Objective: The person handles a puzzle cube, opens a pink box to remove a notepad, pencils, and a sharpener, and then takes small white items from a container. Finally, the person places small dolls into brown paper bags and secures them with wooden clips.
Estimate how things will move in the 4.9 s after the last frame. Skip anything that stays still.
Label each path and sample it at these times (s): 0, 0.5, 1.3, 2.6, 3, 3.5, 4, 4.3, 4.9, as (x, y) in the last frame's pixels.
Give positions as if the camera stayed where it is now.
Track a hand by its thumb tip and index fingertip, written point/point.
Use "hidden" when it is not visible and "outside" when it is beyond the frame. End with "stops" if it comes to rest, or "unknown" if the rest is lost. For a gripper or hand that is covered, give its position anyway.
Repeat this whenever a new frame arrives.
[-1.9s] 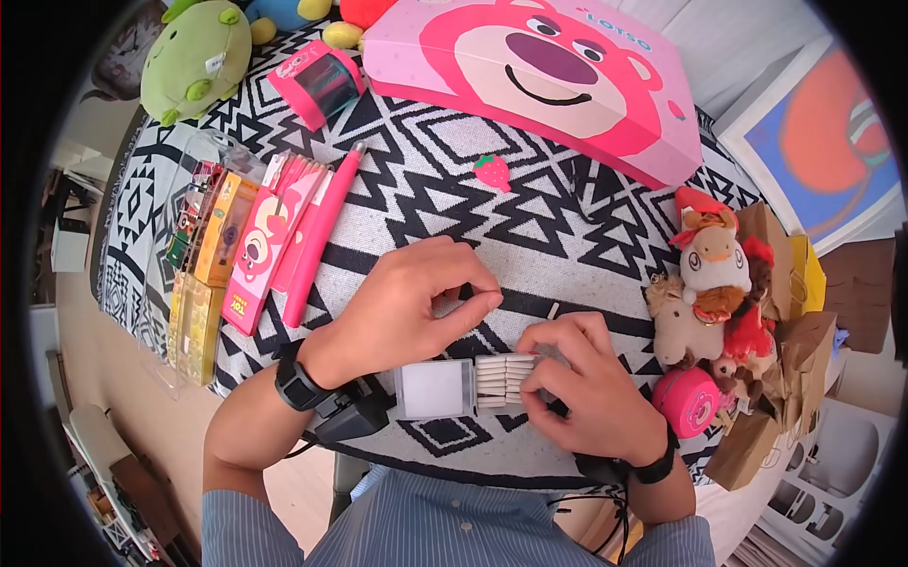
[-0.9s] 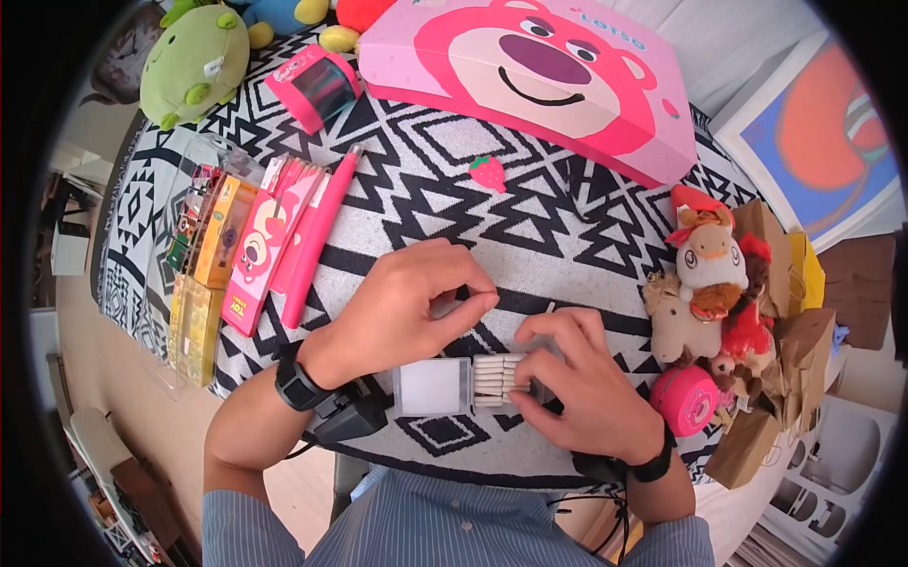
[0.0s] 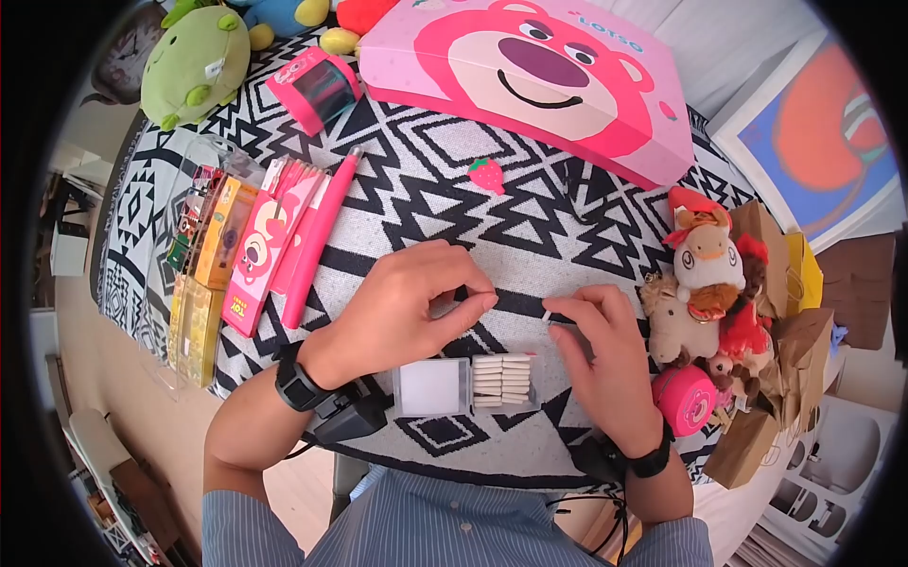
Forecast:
small clear plastic case with pink Lotso label: (465, 384) (465, 384) (467, 385) (524, 386) (507, 379) (499, 376) (467, 294) (470, 294) (477, 277)
black elastic band: (582, 193) (582, 193) (582, 193) (582, 193) (582, 193) (582, 193) (582, 193) (559, 229) (557, 272)
small white eraser refill stick: (546, 315) (516, 376) hidden hidden hidden hidden hidden hidden hidden
left hand: (481, 300)/(480, 297) (480, 300)/(478, 299) (479, 302)/(476, 297) (502, 401)/(539, 347) (506, 409)/(542, 340) (500, 404)/(528, 344) (480, 287)/(482, 267) (485, 293)/(485, 266) (484, 286)/(478, 235)
right hand: (558, 334)/(561, 311) (527, 388)/(537, 378) (498, 404)/(509, 394) (559, 340)/(560, 342) (525, 374)/(536, 351) (526, 367)/(532, 329) (574, 287)/(581, 220) (564, 272)/(581, 225) (570, 290)/(561, 270)

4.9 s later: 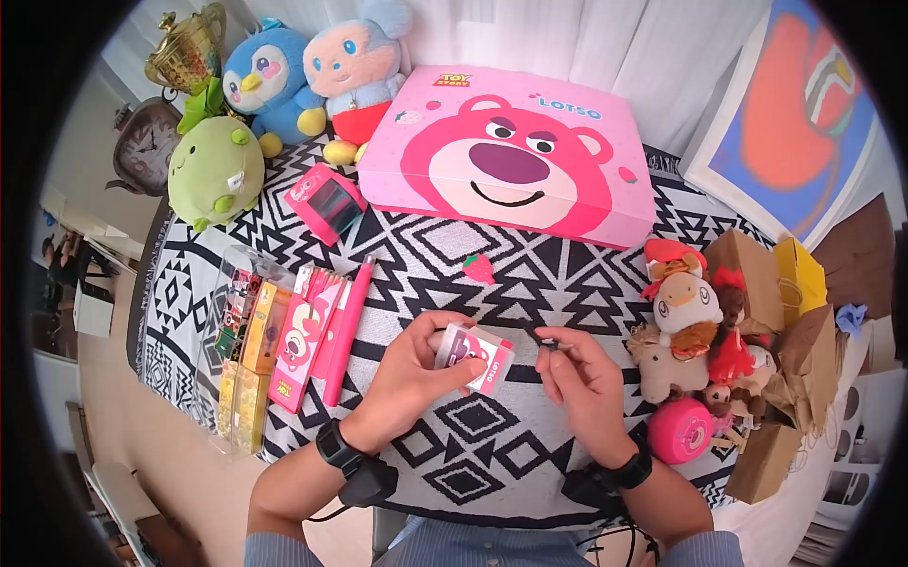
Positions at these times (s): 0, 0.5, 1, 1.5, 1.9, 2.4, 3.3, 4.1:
small clear plastic case with pink Lotso label: (475, 357) (461, 351) (469, 350) (474, 354) (472, 353) (467, 353) (494, 372) (508, 396)
black elastic band: (546, 342) (542, 346) (522, 369) (526, 356) (520, 371) (529, 399) (519, 387) (518, 379)
left hand: (480, 364)/(474, 323) (473, 357)/(471, 323) (478, 360)/(477, 323) (486, 367)/(478, 323) (480, 362)/(474, 327) (476, 363)/(467, 329) (486, 387)/(500, 344) (509, 405)/(510, 365)
right hand: (553, 357)/(545, 341) (546, 382)/(544, 336) (540, 365)/(536, 346) (530, 372)/(523, 357) (537, 372)/(526, 368) (506, 428)/(504, 408) (532, 382)/(521, 371) (523, 381)/(513, 369)

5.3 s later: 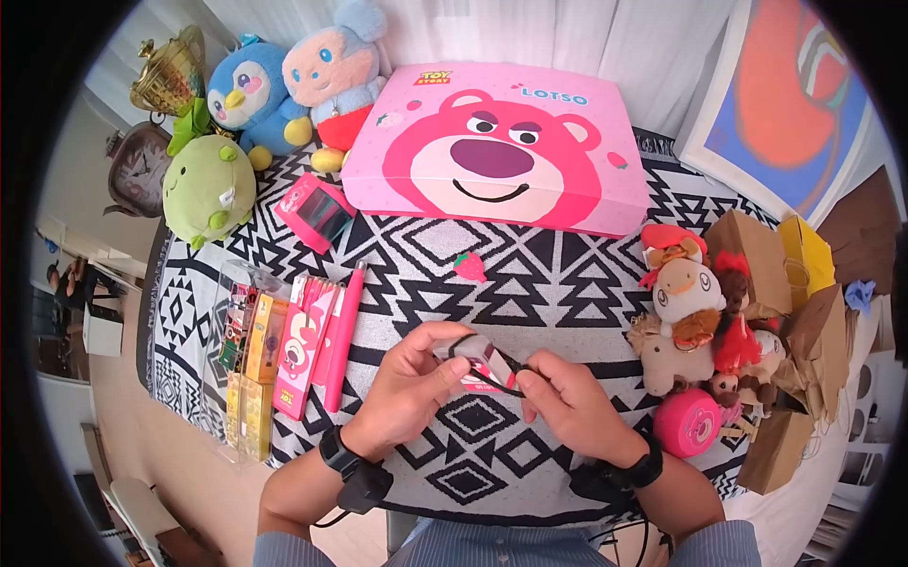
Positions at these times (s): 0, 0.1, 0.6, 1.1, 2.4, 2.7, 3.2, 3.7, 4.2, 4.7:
small clear plastic case with pink Lotso label: (485, 363) (482, 361) (486, 361) (472, 359) (521, 365) (526, 361) (523, 348) (520, 346) (514, 345) (526, 314)
black elastic band: (484, 363) (479, 361) (475, 366) (469, 367) (519, 365) (523, 361) (520, 351) (518, 349) hidden hidden
large pink Lotso gift box: (494, 155) (494, 155) (494, 155) (494, 155) (494, 155) (494, 155) (494, 151) (511, 131) (511, 123) (505, 120)
left hand: (461, 362)/(468, 337) (457, 354)/(467, 330) (458, 346)/(479, 326) (451, 342)/(466, 321) (497, 360)/(507, 351) (489, 347)/(508, 348) (403, 184)/(427, 198) (312, 70)/(399, 41) (243, 83)/(349, 26) (216, 96)/(311, 38)
right hand: (523, 377)/(529, 393) (521, 378)/(529, 395) (516, 383)/(519, 400) (496, 404)/(499, 389) (510, 393)/(517, 354) (520, 377)/(526, 346) (516, 374)/(517, 343) (513, 373)/(515, 345) (511, 356)/(517, 336) (529, 305)/(521, 310)

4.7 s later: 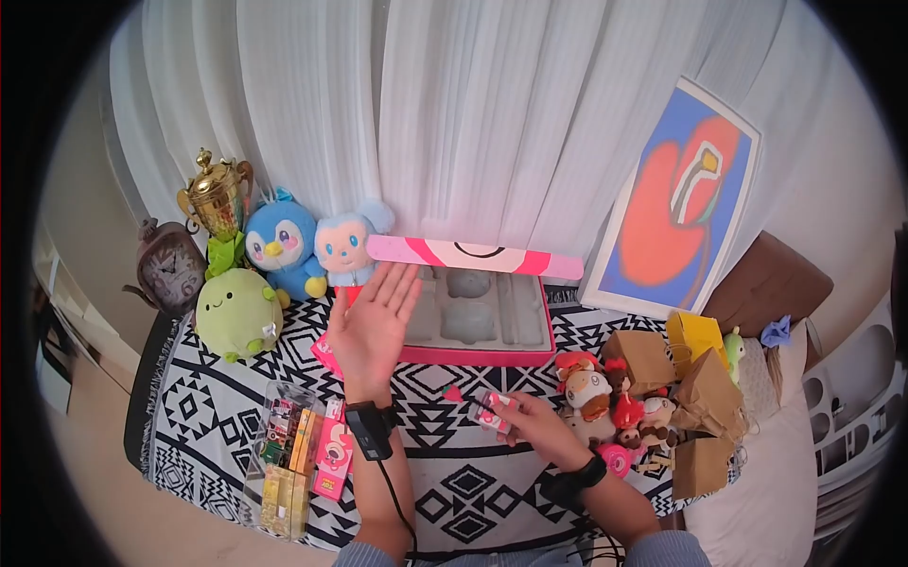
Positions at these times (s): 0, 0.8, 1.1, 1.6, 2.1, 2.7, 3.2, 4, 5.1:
small clear plastic case with pink Lotso label: (495, 411) (428, 298) (423, 292) (416, 284) (410, 278) (410, 278) hidden hidden hidden
large pink Lotso gift box: (472, 305) (470, 303) (469, 303) hidden hidden hidden (466, 301) (466, 301) (481, 276)
right hand: (497, 406)/(491, 410) (432, 304)/(437, 292) (414, 270)/(415, 258) (406, 264)/(406, 261) (424, 279)/(419, 271) (412, 284)/(413, 273) (394, 268)/(393, 256) (402, 284)/(399, 278) (412, 258)/(409, 249)

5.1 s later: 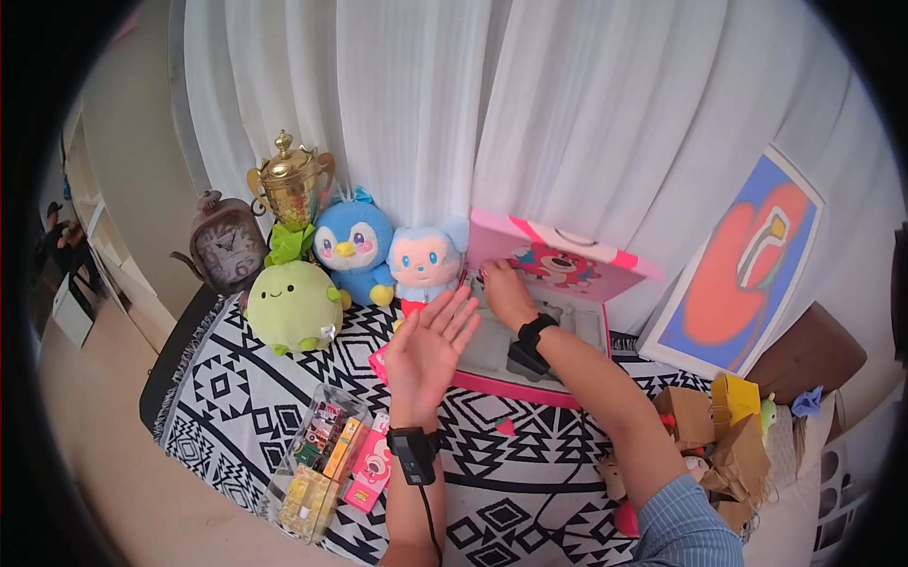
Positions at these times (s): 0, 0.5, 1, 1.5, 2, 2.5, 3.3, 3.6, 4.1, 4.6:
large pink Lotso gift box: (548, 312) (548, 329) (545, 337) (539, 344) (544, 359) (537, 350) (555, 348) (551, 349) (548, 343) (546, 340)
pink strawberry eraser: (505, 427) (505, 427) (505, 427) (505, 427) (505, 427) (505, 427) (502, 432) (505, 407) (522, 325) (523, 315)
left hand: (414, 310)/(453, 291) (400, 310)/(437, 293) (404, 312)/(438, 296) (411, 310)/(443, 297) (436, 314)/(458, 301) (464, 362)/(453, 349) (479, 331)/(474, 288) (462, 332)/(465, 287) stops
right hand: (488, 284)/(485, 275) (484, 282)/(485, 278) (488, 287)/(492, 283) (488, 327)/(491, 322) (608, 501)/(606, 470) (529, 539)/(527, 519) (505, 432)/(513, 422) (504, 403)/(500, 397) (523, 315)/(521, 314) (526, 294)/(519, 303)

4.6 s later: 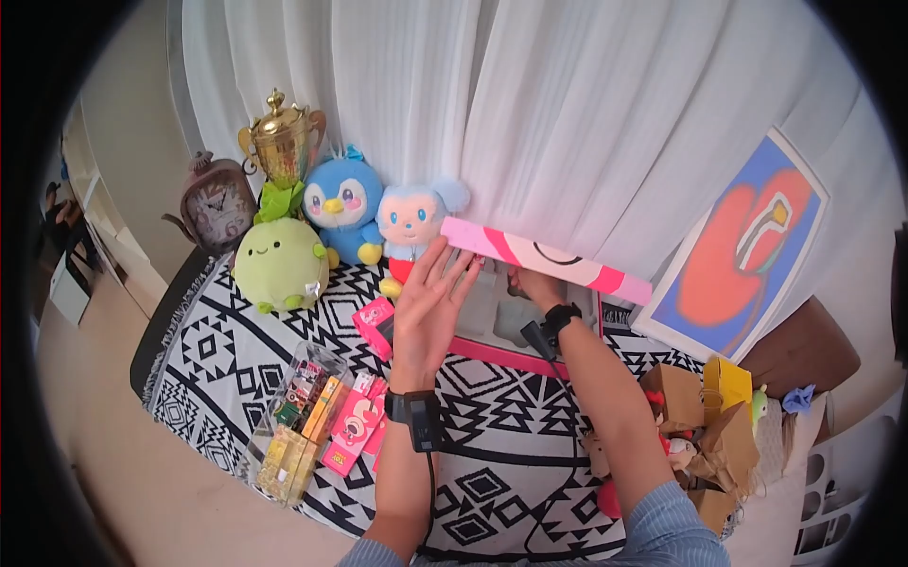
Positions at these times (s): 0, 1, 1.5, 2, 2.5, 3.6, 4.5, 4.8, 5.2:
large pink Lotso gift box: (532, 301) (532, 298) (533, 307) (529, 314) (521, 308) stops
pink Lotso pencil pack: (355, 424) (355, 424) (355, 424) (355, 424) (355, 424) (366, 413) (541, 475) (546, 446) (544, 445)
left hand: (443, 283)/(446, 237) (423, 277)/(433, 238) (420, 278)/(432, 241) (481, 295)/(495, 260) (514, 341)/(521, 340) (376, 443)/(364, 416) (512, 457)/(536, 429) (488, 410)/(478, 372) (508, 347)/(514, 350)
right hand: (517, 257)/(510, 267) (500, 258)/(503, 248) (514, 291)/(509, 270) (607, 500)/(607, 474) (603, 526)/(600, 505) (538, 502)/(529, 500) (562, 472)/(550, 459) (569, 464)/(560, 450) (564, 463)/(550, 452)

